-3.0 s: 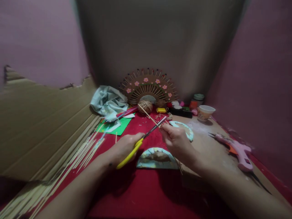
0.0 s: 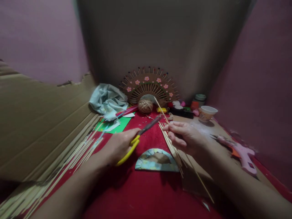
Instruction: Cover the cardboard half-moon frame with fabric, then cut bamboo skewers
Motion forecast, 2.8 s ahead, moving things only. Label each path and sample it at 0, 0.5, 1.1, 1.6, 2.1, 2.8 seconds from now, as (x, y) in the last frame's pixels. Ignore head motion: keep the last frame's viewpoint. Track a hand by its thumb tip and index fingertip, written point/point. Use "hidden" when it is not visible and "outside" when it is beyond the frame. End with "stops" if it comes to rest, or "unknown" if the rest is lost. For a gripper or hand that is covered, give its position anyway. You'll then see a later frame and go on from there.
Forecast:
red and yellow handled scissors: (136, 138) (128, 135) (115, 137) stops
long bamboo skewer: (181, 146) (176, 153) (169, 165) (170, 169) (175, 176) (192, 168)
left hand: (137, 140)/(140, 138) (131, 135)/(127, 130) (149, 142)/(148, 140) (149, 141)/(146, 142) (150, 145)/(151, 149) (101, 129)/(100, 133)
right hand: (167, 127)/(164, 130) (161, 139)/(155, 142) (153, 149)/(149, 153) (154, 146)/(150, 150) (155, 147)/(152, 153) (170, 127)/(170, 127)

